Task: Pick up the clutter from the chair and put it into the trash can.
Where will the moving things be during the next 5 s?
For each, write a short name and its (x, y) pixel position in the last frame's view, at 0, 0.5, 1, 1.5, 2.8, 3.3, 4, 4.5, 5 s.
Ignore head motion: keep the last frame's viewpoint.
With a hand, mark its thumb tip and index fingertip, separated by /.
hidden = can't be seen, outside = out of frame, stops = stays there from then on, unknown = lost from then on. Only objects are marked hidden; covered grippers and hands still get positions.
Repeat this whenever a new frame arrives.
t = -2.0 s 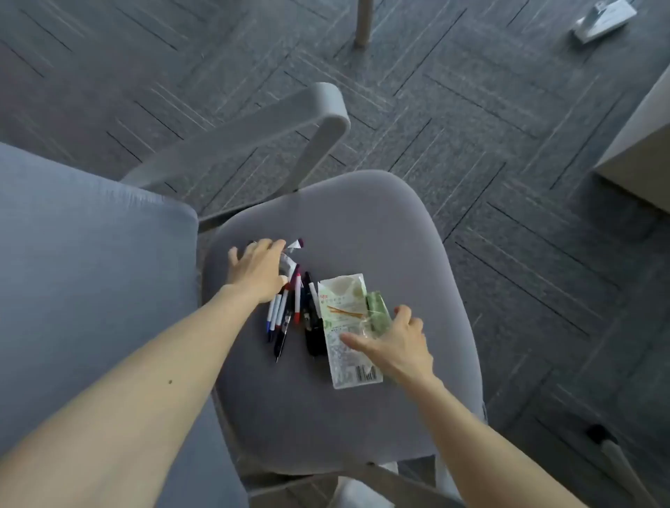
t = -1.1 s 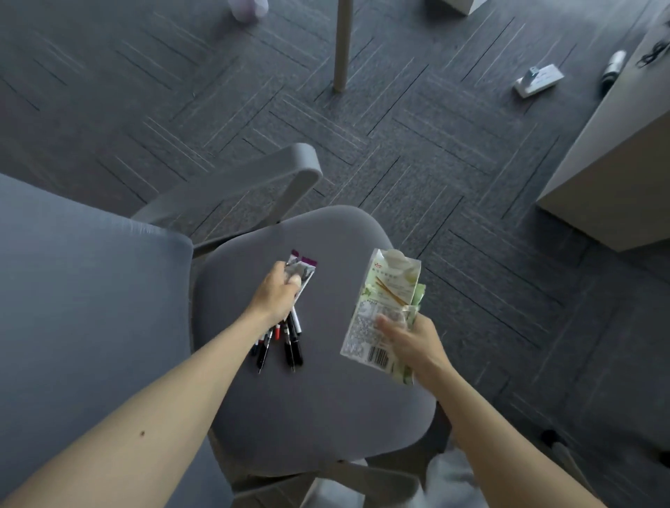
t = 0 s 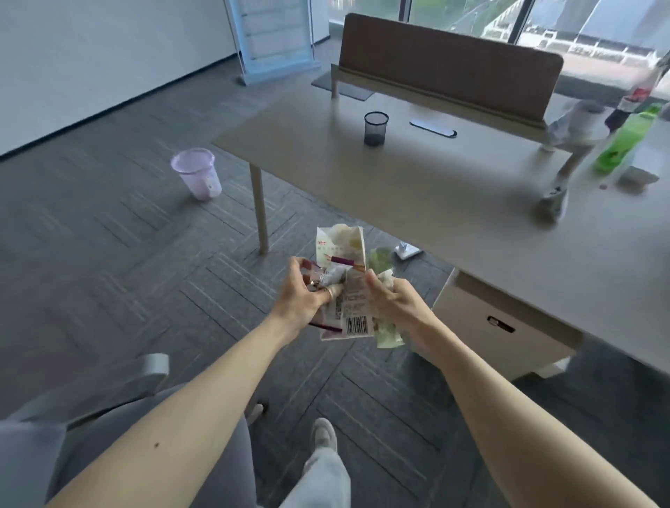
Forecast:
silver and maroon wrapper: (330, 288) (258, 152) (196, 87) (125, 72) (168, 119) (168, 119) (168, 119) (168, 119) hidden
white and green snack box: (347, 281) (268, 161) (208, 108) (155, 110) (213, 242) stops
green wrapper: (384, 297) (315, 155) (239, 95) (185, 101) (212, 234) stops
purple trash can: (197, 173) (197, 173) (197, 173) (197, 173) (197, 173) (199, 171) (201, 200) (192, 214) (127, 139)
left hand: (340, 287)/(317, 269) (266, 149)/(257, 145) (204, 81)/(198, 83) (125, 73)/(124, 71) (183, 154)/(182, 153) (176, 156)/(183, 155) (195, 185)/(202, 188) (187, 203)/(198, 205) (188, 165)/(190, 168)
right hand: (364, 270)/(363, 301) (290, 129)/(299, 139) (221, 70)/(222, 75) (158, 65)/(161, 73) (187, 154)/(203, 154) (201, 167)/(201, 169) (196, 210)/(193, 212) (183, 228)/(188, 230) (179, 176)/(178, 177)

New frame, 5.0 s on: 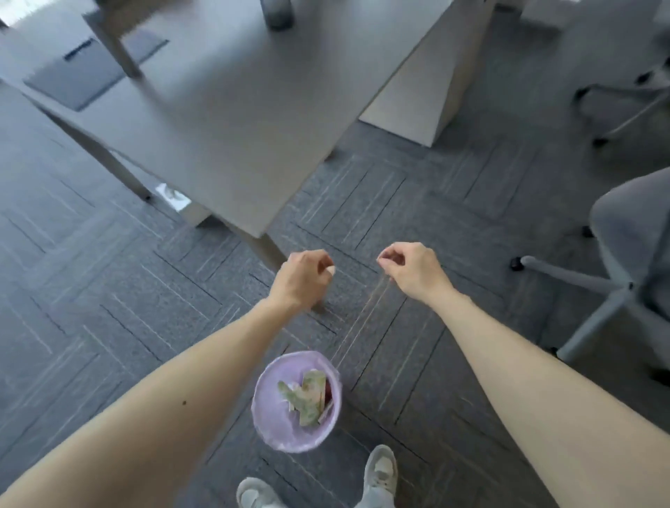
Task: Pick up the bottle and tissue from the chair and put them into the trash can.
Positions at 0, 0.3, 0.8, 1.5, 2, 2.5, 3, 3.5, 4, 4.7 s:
left hand: (330, 268)/(330, 270) (487, 19)/(467, 34) outside outside outside outside outside outside outside outside
right hand: (380, 260)/(379, 266) (602, 17)/(588, 33) outside outside outside outside outside outside outside outside

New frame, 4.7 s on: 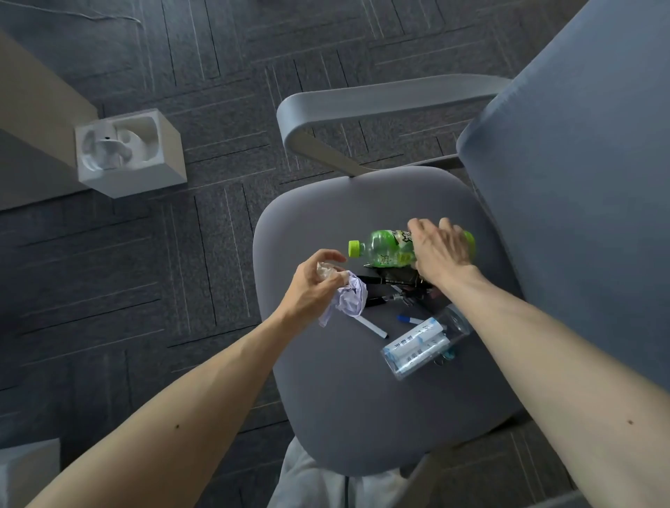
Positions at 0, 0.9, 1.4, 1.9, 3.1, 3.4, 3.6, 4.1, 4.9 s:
green tea bottle: (408, 247) (475, 340) (467, 312) (102, 149) hidden hidden hidden hidden hidden
clear bottle with gray cap: (425, 342) (428, 342) (426, 300) outside hidden hidden hidden hidden hidden
crumpled lavender paper: (347, 294) (405, 344) (404, 328) outside hidden hidden hidden hidden hidden
crumpled white tissue: (329, 272) (411, 306) (402, 290) outside hidden hidden hidden hidden hidden
left hand: (343, 276)/(345, 265) (427, 329)/(419, 328) (423, 315)/(431, 318) outside unknown
right hand: (420, 249)/(416, 229) (468, 330)/(457, 340) (453, 301)/(442, 305) unknown

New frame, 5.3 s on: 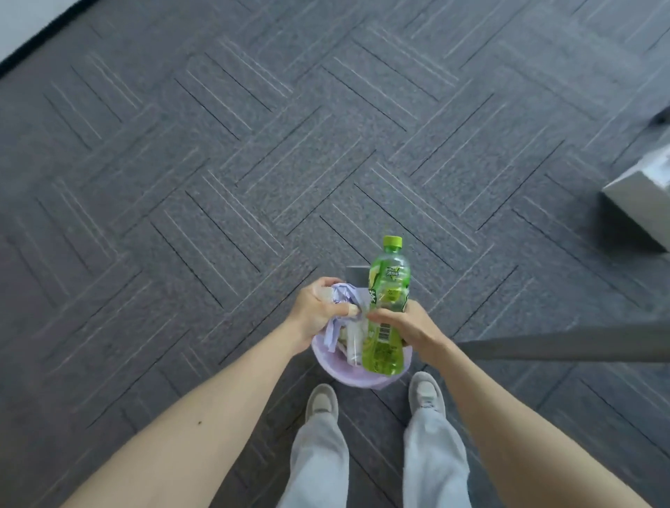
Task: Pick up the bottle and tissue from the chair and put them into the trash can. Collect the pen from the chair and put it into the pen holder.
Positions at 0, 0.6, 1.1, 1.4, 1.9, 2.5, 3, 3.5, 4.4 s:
green tea bottle: (386, 307) (389, 323) (370, 329) (370, 329) (370, 329) (370, 329) (370, 329) hidden hidden
clear bottle with gray cap: (357, 312) (351, 327) (351, 327) (351, 327) (351, 327) (351, 327) hidden hidden hidden
crumpled lavender paper: (340, 310) (344, 330) (338, 332) (342, 337) (337, 347) (337, 347) hidden hidden hidden
crumpled white tissue: hidden hidden hidden hidden (372, 358) (371, 406) hidden hidden hidden
crumpled white tissue: (325, 293) (331, 311) (332, 308) (341, 314) (356, 323) (344, 390) hidden hidden hidden
left hand: (357, 318)/(346, 290) (349, 313)/(331, 312) (353, 299)/(338, 313) (348, 311)/(340, 318) (345, 321)/(346, 316) (397, 192)/(382, 202) unknown
right hand: (368, 320)/(371, 311) (369, 332)/(387, 322) (377, 332)/(382, 334) (370, 331)/(379, 331) (375, 344)/(377, 330) (443, 204)/(444, 245) unknown

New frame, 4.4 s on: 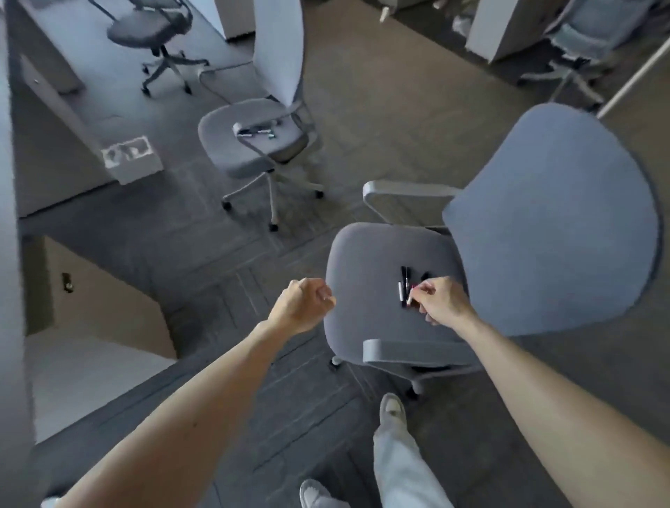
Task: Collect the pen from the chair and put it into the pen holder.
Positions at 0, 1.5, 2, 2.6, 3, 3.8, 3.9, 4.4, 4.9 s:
bunch of black and red pens: (404, 286) (408, 272) (394, 272) (367, 236) (255, 182) outside outside outside outside
bunch of black, red and blue pens: (422, 284) (424, 296) (428, 296) (394, 250) (312, 201) outside outside outside outside
left hand: (331, 300)/(330, 305) (401, 282)/(399, 282) (397, 274)/(398, 272) (368, 234)/(369, 233) (263, 186)/(267, 184) outside outside outside outside
right hand: (416, 293)/(416, 304) (419, 290)/(432, 293) (427, 293)/(424, 293) (375, 249)/(390, 250) (304, 207)/(303, 203) outside outside outside outside

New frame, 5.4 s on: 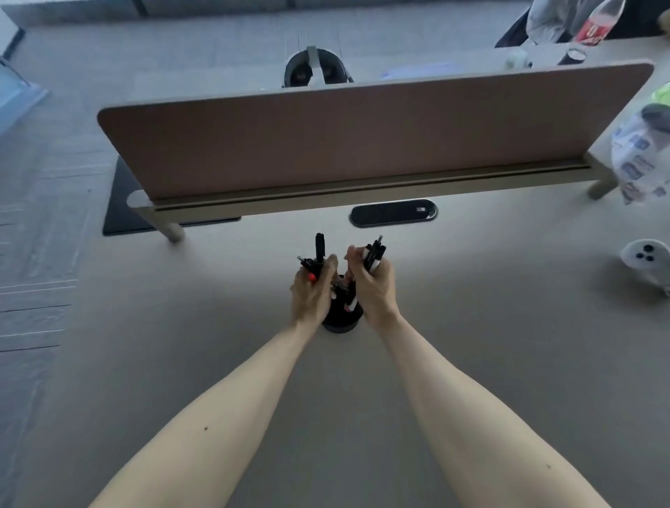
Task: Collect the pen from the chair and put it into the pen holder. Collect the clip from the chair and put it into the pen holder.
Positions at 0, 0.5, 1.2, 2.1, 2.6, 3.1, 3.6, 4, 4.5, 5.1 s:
bunch of black and red pens: (317, 268) (327, 297) (326, 305) (326, 305) hidden hidden hidden hidden hidden hidden
bunch of black, red and blue pens: (366, 270) (352, 305) (350, 304) (350, 304) hidden hidden hidden hidden hidden hidden
left hand: (335, 255)/(335, 283) (343, 284)/(339, 282) (318, 264)/(312, 276) outside outside unknown
right hand: (351, 250)/(348, 273) (342, 266)/(342, 275) (359, 271)/(358, 279) outside outside unknown

